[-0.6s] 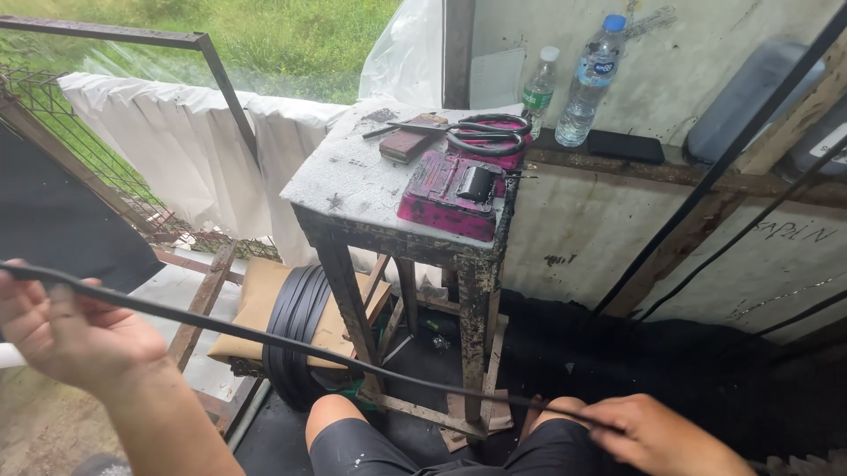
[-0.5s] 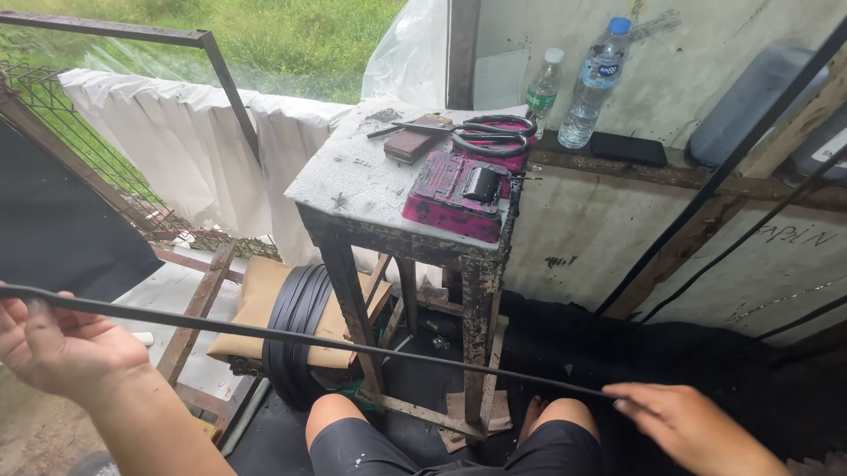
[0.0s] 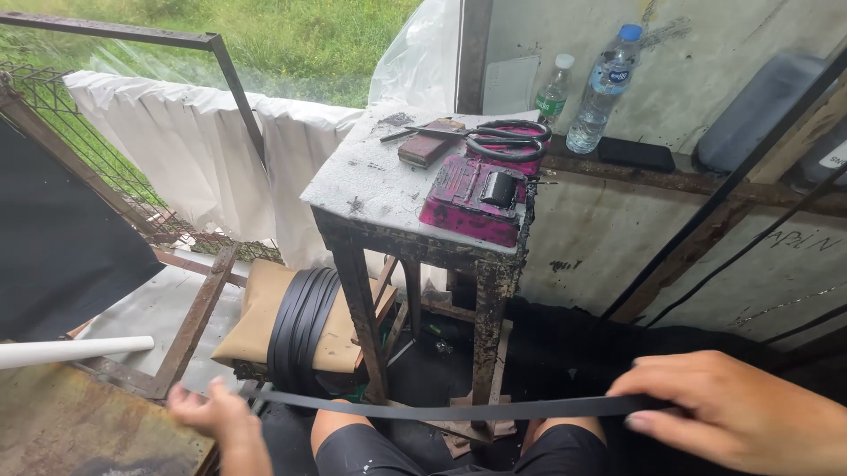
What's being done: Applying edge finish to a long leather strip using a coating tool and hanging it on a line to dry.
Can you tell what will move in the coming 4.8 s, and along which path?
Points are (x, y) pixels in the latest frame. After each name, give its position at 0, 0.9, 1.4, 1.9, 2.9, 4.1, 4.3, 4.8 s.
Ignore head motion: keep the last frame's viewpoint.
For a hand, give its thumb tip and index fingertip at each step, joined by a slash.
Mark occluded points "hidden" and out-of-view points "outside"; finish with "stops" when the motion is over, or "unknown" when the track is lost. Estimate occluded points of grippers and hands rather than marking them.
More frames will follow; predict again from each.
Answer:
long black leather strip: (443, 414) (401, 220) (387, 145) (382, 135) (450, 173) (491, 185) (496, 186) (523, 190)
left hand: (222, 376)/(187, 381) (345, 241)/(351, 224) (304, 134)/(311, 122) (302, 113)/(309, 99) (437, 170)/(442, 162) (475, 184)/(477, 174) stops
right hand: (633, 419)/(611, 411) (521, 208)/(510, 204) (488, 163)/(476, 163) (476, 159)/(463, 164) (479, 171)/(469, 178) (530, 184)/(518, 187) (537, 188)/(525, 191) (574, 197)/(565, 200)

